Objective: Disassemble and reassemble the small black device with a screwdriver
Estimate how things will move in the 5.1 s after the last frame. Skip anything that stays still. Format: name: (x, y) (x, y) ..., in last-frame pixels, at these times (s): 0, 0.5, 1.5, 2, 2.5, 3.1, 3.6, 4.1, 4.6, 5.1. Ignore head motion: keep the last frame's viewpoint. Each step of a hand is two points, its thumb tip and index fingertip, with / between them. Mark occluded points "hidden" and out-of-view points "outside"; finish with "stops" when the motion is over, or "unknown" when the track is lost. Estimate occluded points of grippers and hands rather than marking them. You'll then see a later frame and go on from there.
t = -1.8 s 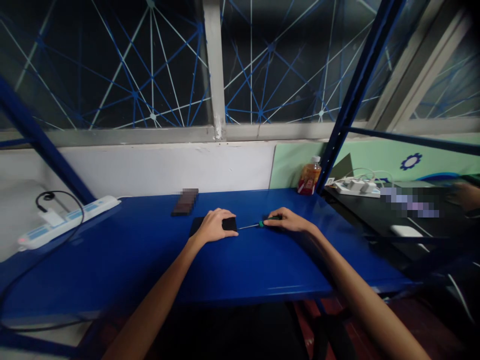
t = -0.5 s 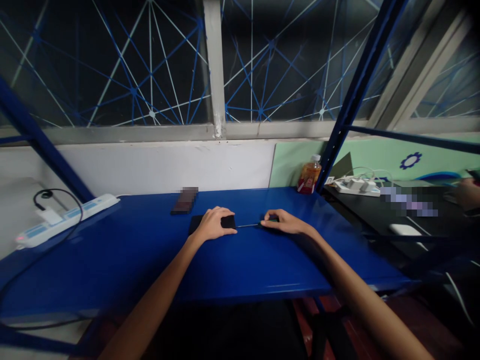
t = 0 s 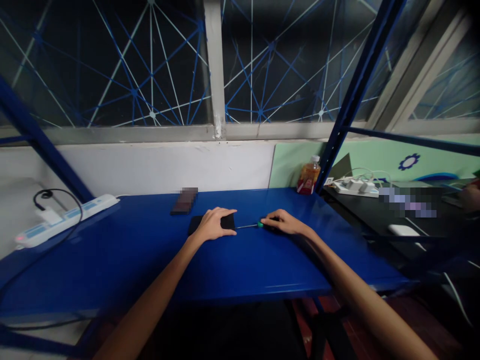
green and black screwdriver: (260, 225) (260, 224) (260, 225) (262, 215) (262, 216) (263, 216) (264, 217) (265, 221) (264, 220) (259, 213)
left hand: (237, 234)/(237, 210) (237, 233)/(237, 210) (236, 234)/(237, 210) (235, 232)/(237, 207) (235, 233)/(238, 208) (236, 232)/(238, 208) (236, 234)/(240, 209) (242, 243)/(245, 216) (243, 243)/(243, 217) (241, 236)/(240, 213)
right hand: (263, 222)/(269, 230) (262, 227)/(266, 226) (260, 223)/(269, 229) (261, 215)/(262, 221) (262, 215)/(262, 221) (262, 215)/(263, 221) (263, 218)/(263, 221) (263, 224)/(270, 226) (263, 224)/(273, 225) (256, 210)/(265, 218)

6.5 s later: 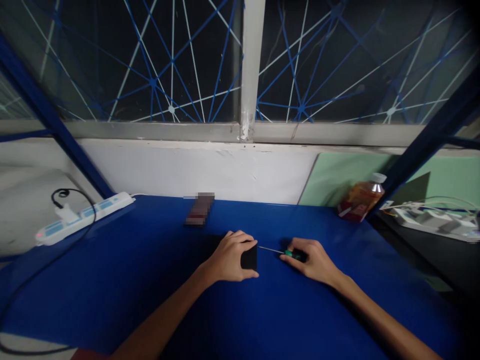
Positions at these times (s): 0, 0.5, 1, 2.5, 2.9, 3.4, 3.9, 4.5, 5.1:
left hand: (260, 279)/(261, 243) (261, 281)/(262, 244) (261, 279)/(262, 244) (264, 274)/(266, 241) (267, 275)/(267, 246) (267, 269)/(263, 244) stops
right hand: (283, 256)/(290, 257) (288, 257)/(291, 254) (288, 253)/(293, 253) (289, 253)/(294, 247) (290, 251)/(296, 248) (289, 247)/(292, 247) stops

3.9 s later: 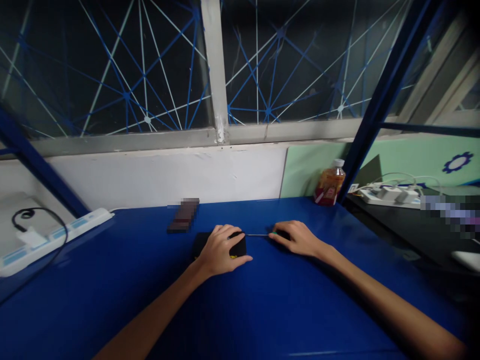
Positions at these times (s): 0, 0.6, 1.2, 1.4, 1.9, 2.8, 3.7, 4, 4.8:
small black rectangular device: (219, 246) (220, 245) (220, 246) (220, 246) (220, 246) (221, 246) (221, 246) (221, 246) (221, 236)
green and black screwdriver: (272, 235) (273, 235) (273, 234) (274, 234) (275, 234) (278, 234) (281, 229) (284, 226) (274, 237)
left hand: (252, 259)/(249, 237) (251, 260)/(248, 237) (251, 260)/(249, 237) (252, 263)/(252, 241) (253, 260)/(254, 239) (253, 263)/(256, 239) (254, 266)/(258, 244) (249, 263)/(255, 238) (242, 245)/(242, 223)
right hand: (271, 237)/(275, 237) (272, 237)/(277, 237) (270, 236)/(275, 237) (271, 235)/(276, 235) (273, 235)/(278, 236) (275, 235)/(279, 236) (278, 229)/(284, 233) (281, 226)/(288, 231) (272, 238)/(280, 245)

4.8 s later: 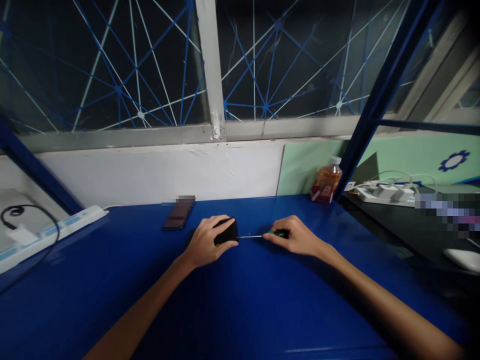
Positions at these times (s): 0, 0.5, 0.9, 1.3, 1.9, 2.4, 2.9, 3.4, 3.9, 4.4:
left hand: (236, 243)/(236, 220) (238, 246)/(238, 224) (238, 250)/(239, 230) stops
right hand: (266, 236)/(274, 243) (267, 246)/(274, 239) (265, 242)/(275, 249) (266, 253)/(273, 243) (263, 248)/(271, 243) (269, 247)/(273, 244) (267, 244)/(270, 245) (267, 252)/(272, 247) (268, 253)/(275, 245) (267, 246)/(273, 242)

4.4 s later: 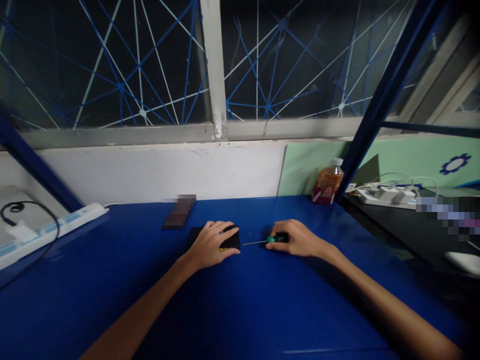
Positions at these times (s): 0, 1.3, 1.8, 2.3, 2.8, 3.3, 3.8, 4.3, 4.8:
green and black screwdriver: (270, 240) (269, 239) (270, 239) (269, 241) (270, 242) (270, 241) (271, 239) (272, 236) (280, 226)
left hand: (239, 251)/(240, 230) (236, 247)/(240, 228) (235, 246)/(241, 230) (235, 246)/(244, 234) (234, 243)/(243, 242) (235, 244)/(243, 243) (238, 244)/(245, 237) (245, 254)/(250, 244) (243, 253)/(250, 239)
right hand: (268, 247)/(274, 242) (267, 244)/(272, 243) (266, 245)/(271, 243) (267, 248)/(271, 241) (268, 250)/(272, 240) (268, 249)/(273, 240) (270, 247)/(275, 239) (272, 244)/(277, 236) (278, 232)/(284, 226)

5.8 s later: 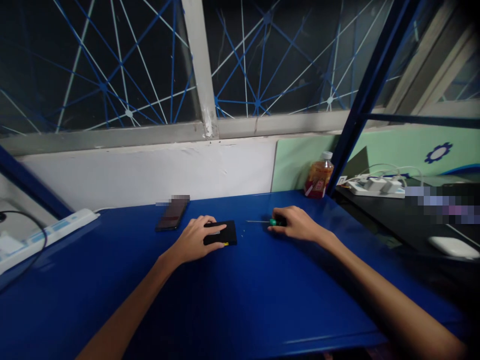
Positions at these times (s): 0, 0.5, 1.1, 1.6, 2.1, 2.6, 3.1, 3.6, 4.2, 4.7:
green and black screwdriver: (272, 222) (273, 221) (273, 221) (270, 221) (265, 236) (264, 237) (263, 234) stops
left hand: (223, 243)/(227, 227) (232, 236)/(228, 222) (213, 227)/(220, 219) (223, 229)/(227, 227) (220, 224)/(219, 226) (220, 225)/(217, 230) (225, 229)/(223, 230) (236, 247)/(232, 230) (237, 264)/(235, 231) (241, 261)/(236, 229)
right hand: (271, 228)/(276, 223) (272, 226)/(277, 222) (272, 227)/(277, 223) (268, 226)/(275, 228) (266, 239)/(274, 245) (261, 241)/(272, 245) (260, 234)/(273, 240) (260, 237)/(266, 233) (261, 241)/(266, 234) (263, 240)/(269, 232)

